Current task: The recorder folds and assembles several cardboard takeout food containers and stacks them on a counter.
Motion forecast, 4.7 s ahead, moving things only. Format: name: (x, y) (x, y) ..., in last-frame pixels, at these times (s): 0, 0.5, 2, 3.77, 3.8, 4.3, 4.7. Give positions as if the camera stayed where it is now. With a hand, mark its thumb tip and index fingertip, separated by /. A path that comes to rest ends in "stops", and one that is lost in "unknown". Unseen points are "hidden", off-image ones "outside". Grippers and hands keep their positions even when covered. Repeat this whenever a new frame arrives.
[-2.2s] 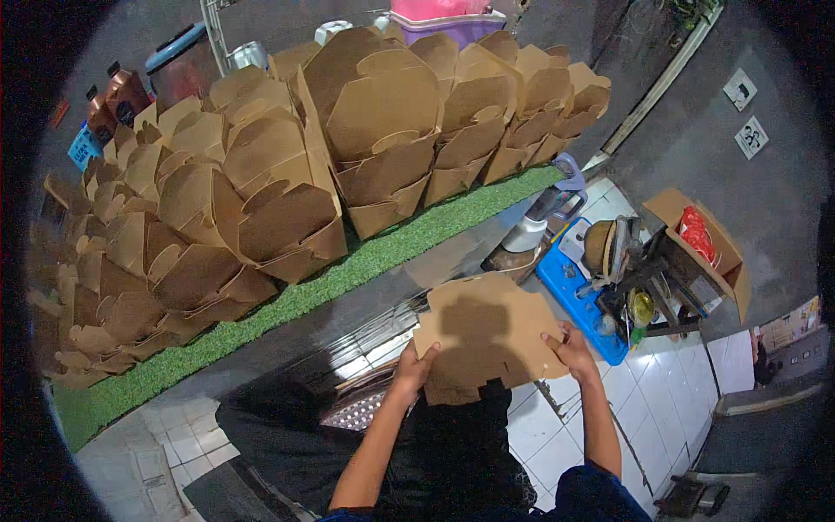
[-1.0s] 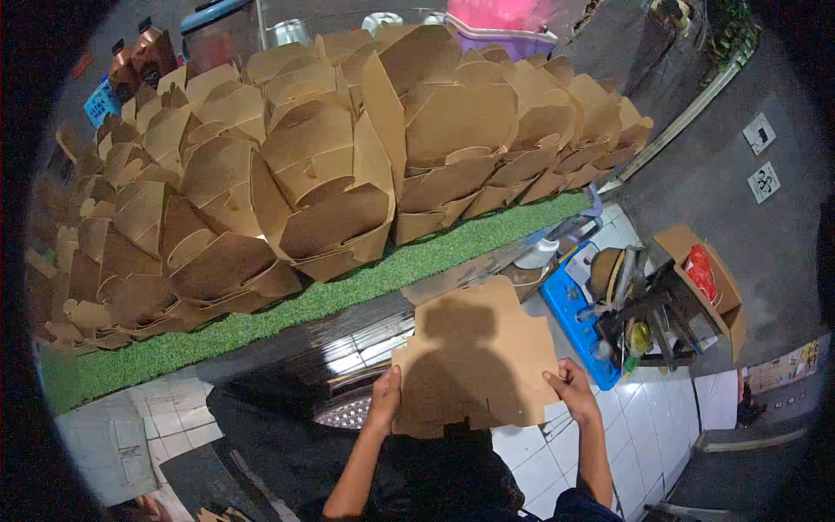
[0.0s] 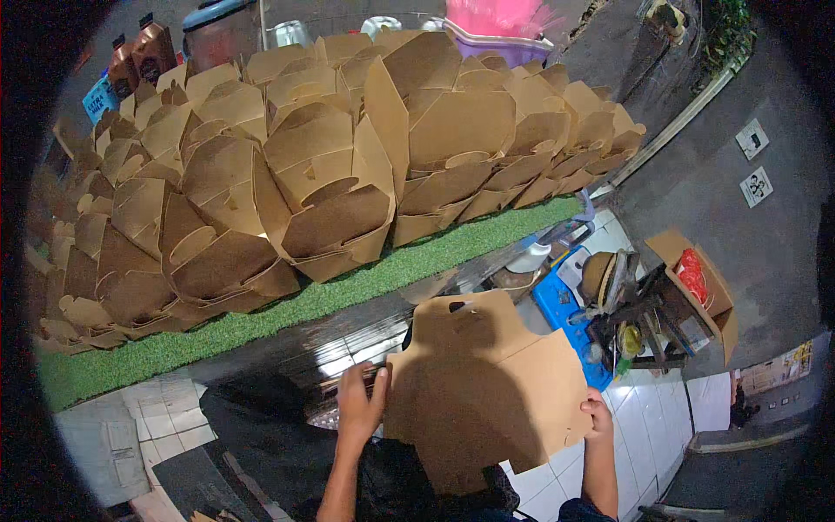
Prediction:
brown cardboard carrier box with handle: (480, 391) (491, 383) (536, 396) (513, 410) (513, 411) (518, 419) (508, 407)
left hand: (384, 371)/(377, 368) (416, 391)/(400, 364) (423, 454)/(353, 344) (488, 401)/(473, 361) (491, 403)/(476, 360) (542, 437)/(550, 393) (493, 427)/(527, 384)
right hand: (582, 410)/(563, 394) (624, 429)/(574, 380) (591, 399)/(615, 398) (523, 449)/(518, 419) (522, 450)/(516, 423) (491, 448)/(485, 419) (493, 460)/(485, 432)

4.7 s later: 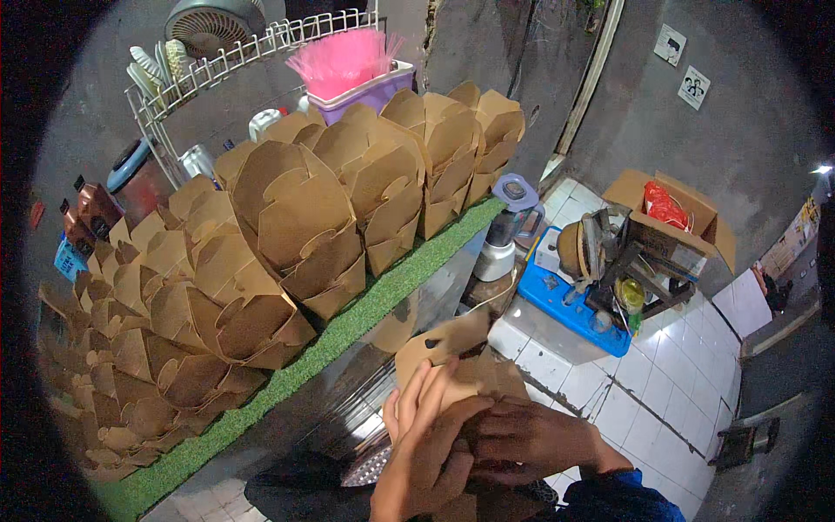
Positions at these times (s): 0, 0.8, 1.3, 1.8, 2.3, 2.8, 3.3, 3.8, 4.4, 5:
brown cardboard carrier box with handle: (476, 424) (458, 410) (459, 413) (460, 413) (462, 415) (463, 426) (459, 427) (451, 423) (441, 439) (420, 435)
left hand: (465, 447)/(482, 400) (435, 416)/(427, 373) (467, 449)/(471, 428) (469, 456)/(467, 431) (471, 457)/(463, 436) (460, 441)/(463, 431) (454, 440)/(458, 426) (444, 435)/(453, 415) (420, 421)/(457, 411) (371, 385)/(412, 399)
right hand: (484, 475)/(465, 452) (524, 505)/(507, 485) (500, 440)/(495, 425) (499, 432)/(494, 415) (487, 407)/(489, 359) (476, 374)/(449, 359) (482, 406)/(450, 394) (504, 393)/(472, 382) (518, 413)/(473, 409) (542, 456)/(448, 419)

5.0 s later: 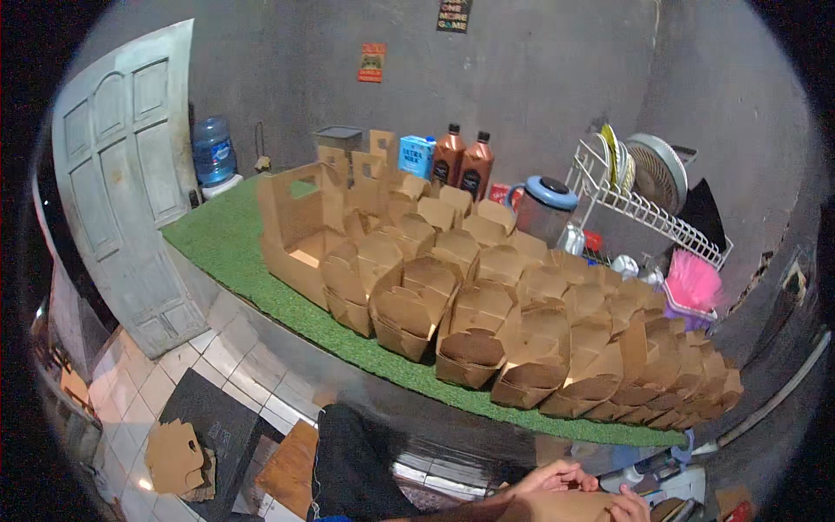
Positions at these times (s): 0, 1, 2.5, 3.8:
brown cardboard carrier box with handle: (564, 509) (333, 490) (206, 219) (338, 195)
left hand: (572, 464)/(580, 489) (316, 464)/(339, 452) (191, 252)/(200, 256) (312, 208)/(308, 207)
right hand: outside/(611, 505) (396, 502)/(331, 455) (468, 516)/(489, 492) unknown

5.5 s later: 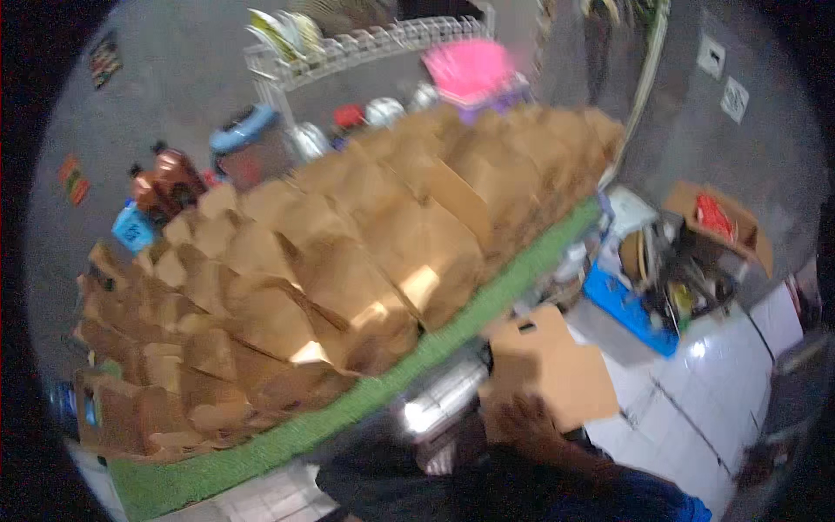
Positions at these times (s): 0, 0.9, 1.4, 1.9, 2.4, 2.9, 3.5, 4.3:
brown cardboard carrier box with handle: (548, 378) (604, 355) (573, 370) (574, 379) (632, 400) (630, 387) (623, 374) (601, 379)
right hand: (510, 437)/(500, 415) (634, 351)/(621, 342) (581, 369)/(578, 344) (589, 371)/(588, 368) (657, 375)/(656, 362) (661, 365)/(655, 360) (633, 378)/(624, 362) (649, 384)/(616, 389)

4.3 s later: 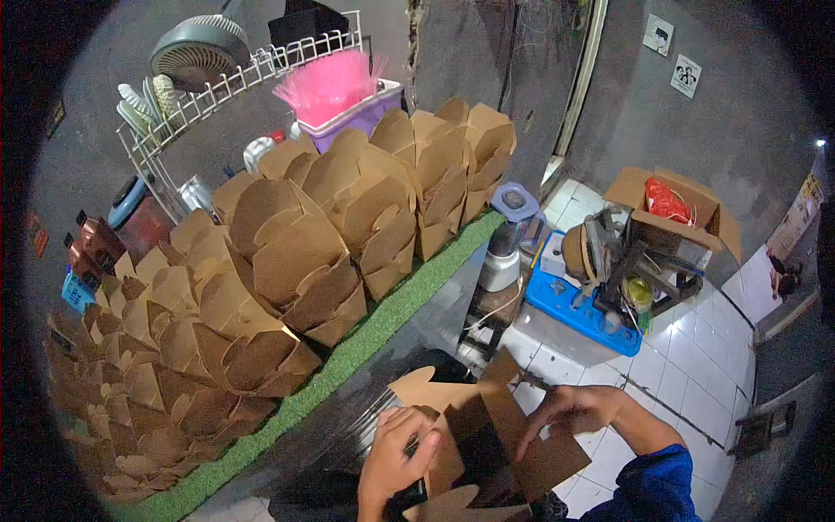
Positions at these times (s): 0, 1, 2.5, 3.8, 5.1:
brown cardboard carrier box with handle: (485, 444) (473, 431) (455, 455) (432, 457) (439, 485)
left hand: (441, 436)/(429, 430) (465, 456)/(455, 421) (434, 435)/(374, 383) (414, 496)/(411, 483) outside/(433, 517)
right hand: (563, 439)/(513, 450) (505, 485)/(496, 477) (506, 505)/(465, 485) (485, 463)/(498, 454) (482, 521)/(467, 491)

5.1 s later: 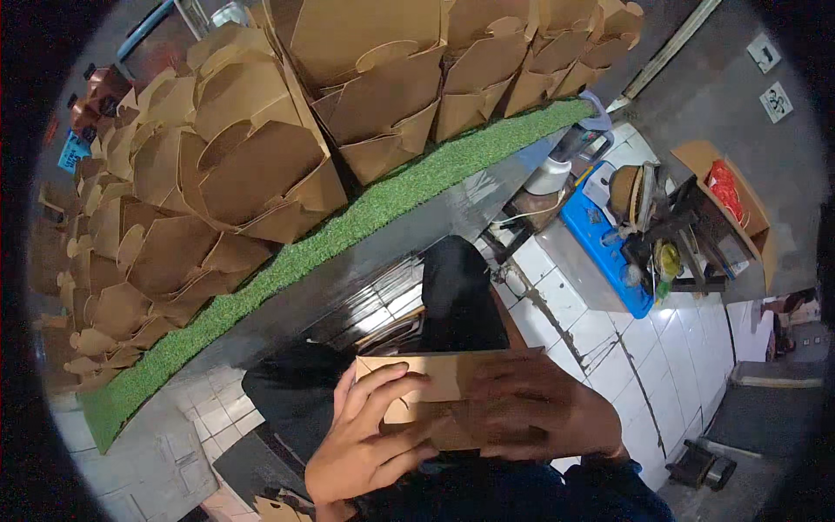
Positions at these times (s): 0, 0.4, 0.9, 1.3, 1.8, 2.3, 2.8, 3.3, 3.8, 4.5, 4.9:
brown cardboard carrier box with handle: (450, 398) (448, 392) (445, 393) (458, 375) (427, 371) (370, 422) (365, 419) (349, 413) (322, 454) (148, 460) (114, 441)
left hand: (431, 461)/(430, 436) (430, 452)/(429, 419) (442, 456)/(443, 417) (476, 409)/(468, 371) (463, 476)/(459, 443) outside outside outside/(301, 514) (355, 502)/(337, 481) (212, 495)/(203, 478) (144, 505)/(136, 493)
right hand: (488, 456)/(486, 416) (496, 453)/(487, 398) (489, 439)/(496, 368) (509, 412)/(504, 350) (531, 365)/(526, 328) (521, 371)/(518, 317) (514, 380)/(508, 320) (468, 396)/(449, 328) (342, 470)/(325, 436) (358, 414)/(342, 385) (401, 359)/(397, 333)

